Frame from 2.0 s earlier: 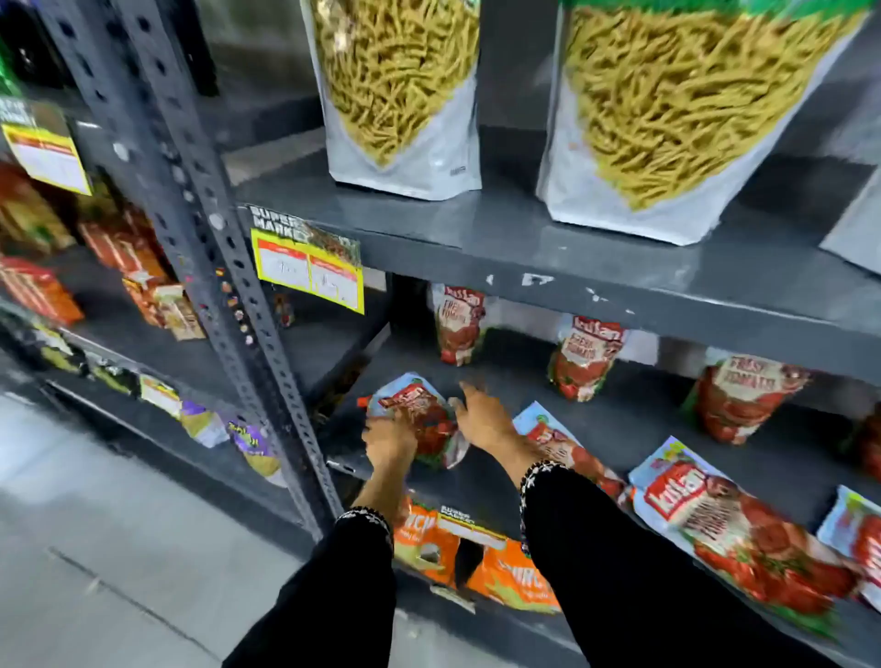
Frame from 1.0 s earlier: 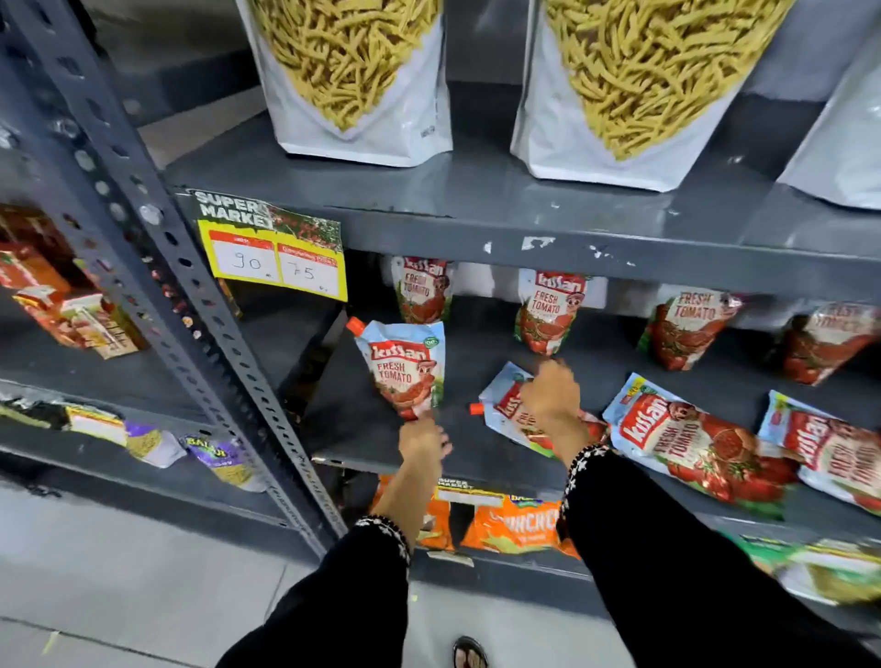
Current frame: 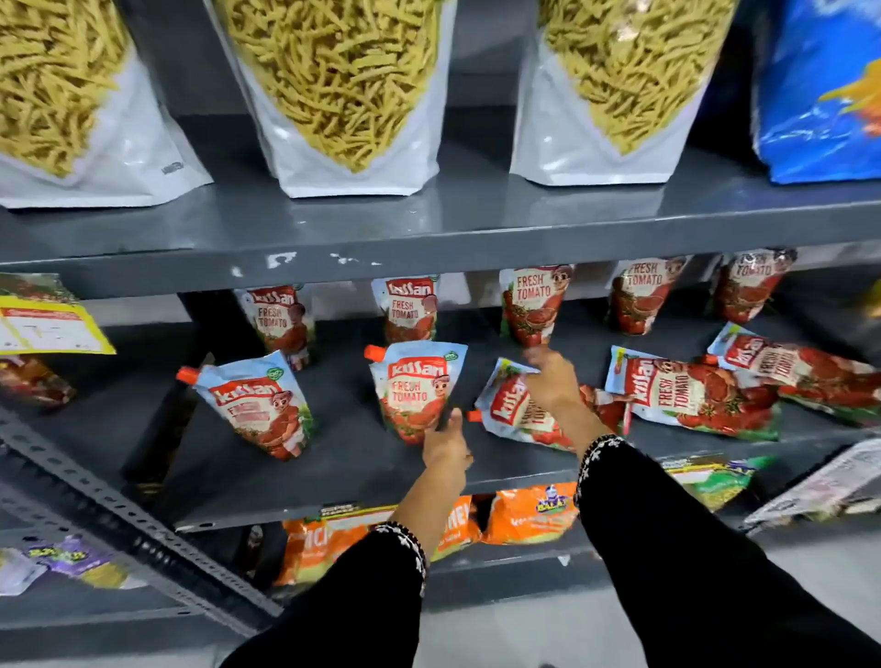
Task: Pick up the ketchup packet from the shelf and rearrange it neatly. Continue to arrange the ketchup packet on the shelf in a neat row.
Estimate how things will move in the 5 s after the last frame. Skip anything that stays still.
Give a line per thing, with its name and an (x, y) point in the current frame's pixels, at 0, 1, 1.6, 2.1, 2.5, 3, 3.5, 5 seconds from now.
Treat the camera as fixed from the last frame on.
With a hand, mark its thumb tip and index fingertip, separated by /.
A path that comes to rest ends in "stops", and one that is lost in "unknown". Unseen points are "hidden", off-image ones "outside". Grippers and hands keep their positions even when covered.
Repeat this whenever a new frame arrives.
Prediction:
large Kissan ketchup pouch: (544, 410) (574, 361) (564, 360) stops
large Kissan ketchup pouch: (688, 395) (688, 395) (684, 395) (713, 340) (730, 342) stops
large Kissan ketchup pouch: (801, 372) (801, 372) (801, 372) (801, 372) (777, 376) (801, 356) (814, 337) (839, 331)
left hand: (457, 408)/(456, 431) (521, 365)/(514, 378) (665, 405)/(646, 410) (668, 349)/(683, 338) (721, 395)/(731, 398) (790, 361)/(806, 362) (800, 343)/(773, 354) (758, 359)/(741, 377)
right hand: (532, 374)/(527, 355) (604, 396)/(600, 370) (734, 380)/(738, 385) (739, 376)/(732, 356) (811, 340)/(795, 328) (867, 355)/(839, 347) (837, 383)/(829, 347) (825, 386)/(840, 379)

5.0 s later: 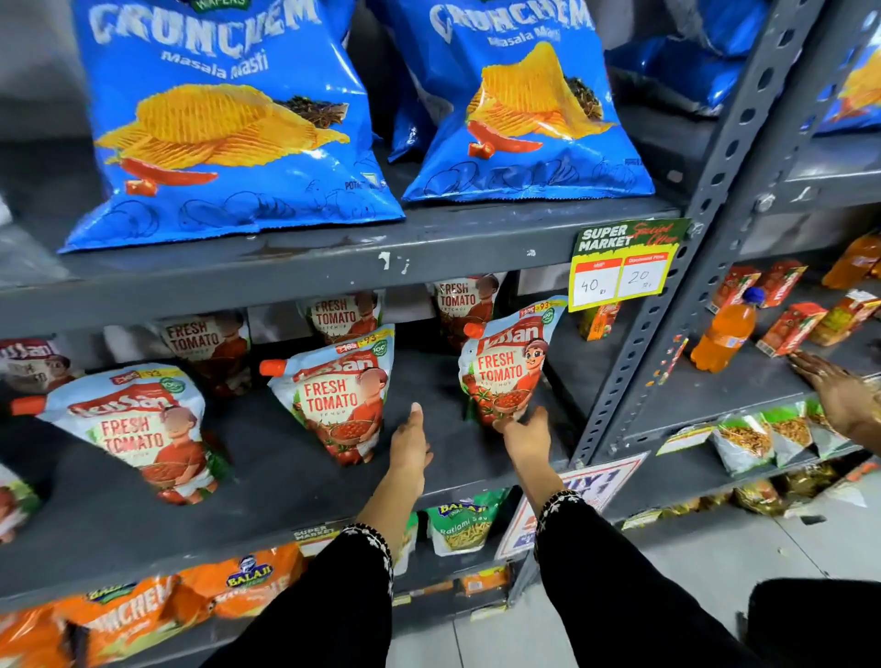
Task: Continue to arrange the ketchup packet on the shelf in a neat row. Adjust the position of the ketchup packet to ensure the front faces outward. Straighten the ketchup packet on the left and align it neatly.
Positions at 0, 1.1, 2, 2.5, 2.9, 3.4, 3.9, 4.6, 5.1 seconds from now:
large Kissan ketchup pouch: (142, 431) (142, 431) (142, 431) (142, 431) (145, 435) (154, 433) (182, 428) (178, 431) (166, 426)
large Kissan ketchup pouch: (339, 395) (354, 396) (356, 398) (363, 396) (373, 399) stops
left hand: (415, 405)/(422, 422) (325, 418)/(334, 419) (320, 419)/(330, 422) (232, 453)/(249, 464) (108, 470)/(141, 487) (85, 448)/(151, 450) (110, 445)/(161, 448) (109, 444)/(157, 448) outside/(30, 511)
right hand: (494, 427)/(524, 414) (369, 423)/(381, 412) (362, 428)/(379, 415) (341, 464)/(374, 462) (196, 484)/(249, 471) (167, 454)/(203, 435) (201, 447)/(221, 439) (186, 454)/(216, 446) (121, 504)/(171, 492)

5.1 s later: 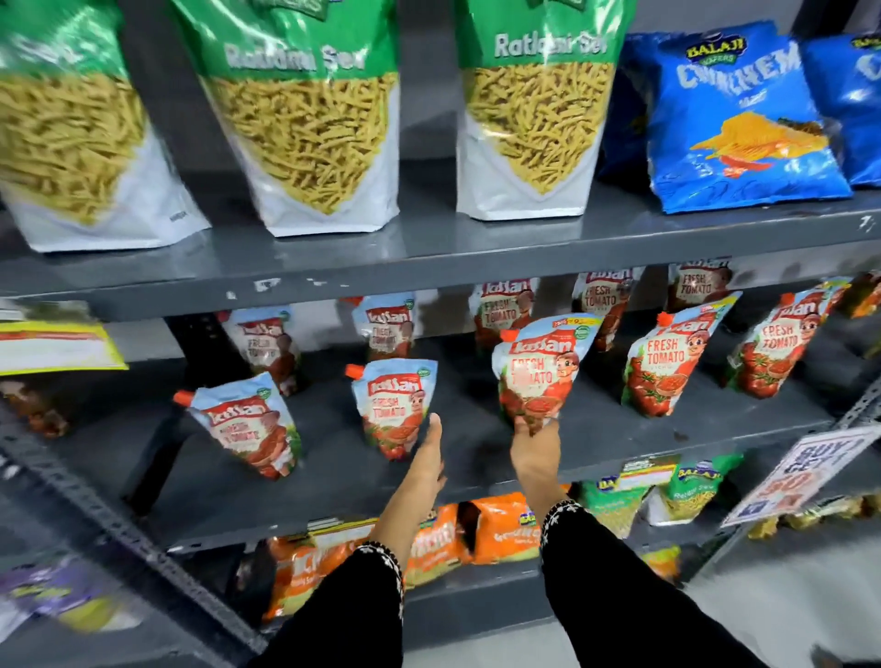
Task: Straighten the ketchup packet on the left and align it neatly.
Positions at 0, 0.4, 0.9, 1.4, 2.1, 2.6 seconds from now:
left hand: (435, 413)/(436, 430) (337, 407)/(350, 429) (354, 397)/(383, 408) (364, 398)/(386, 411) (282, 440)/(292, 448) (180, 435)/(219, 444)
right hand: (520, 423)/(539, 420) (413, 418)/(431, 417) (409, 405)/(407, 407) (419, 402)/(418, 406) (391, 439)/(420, 443) (265, 454)/(282, 435)

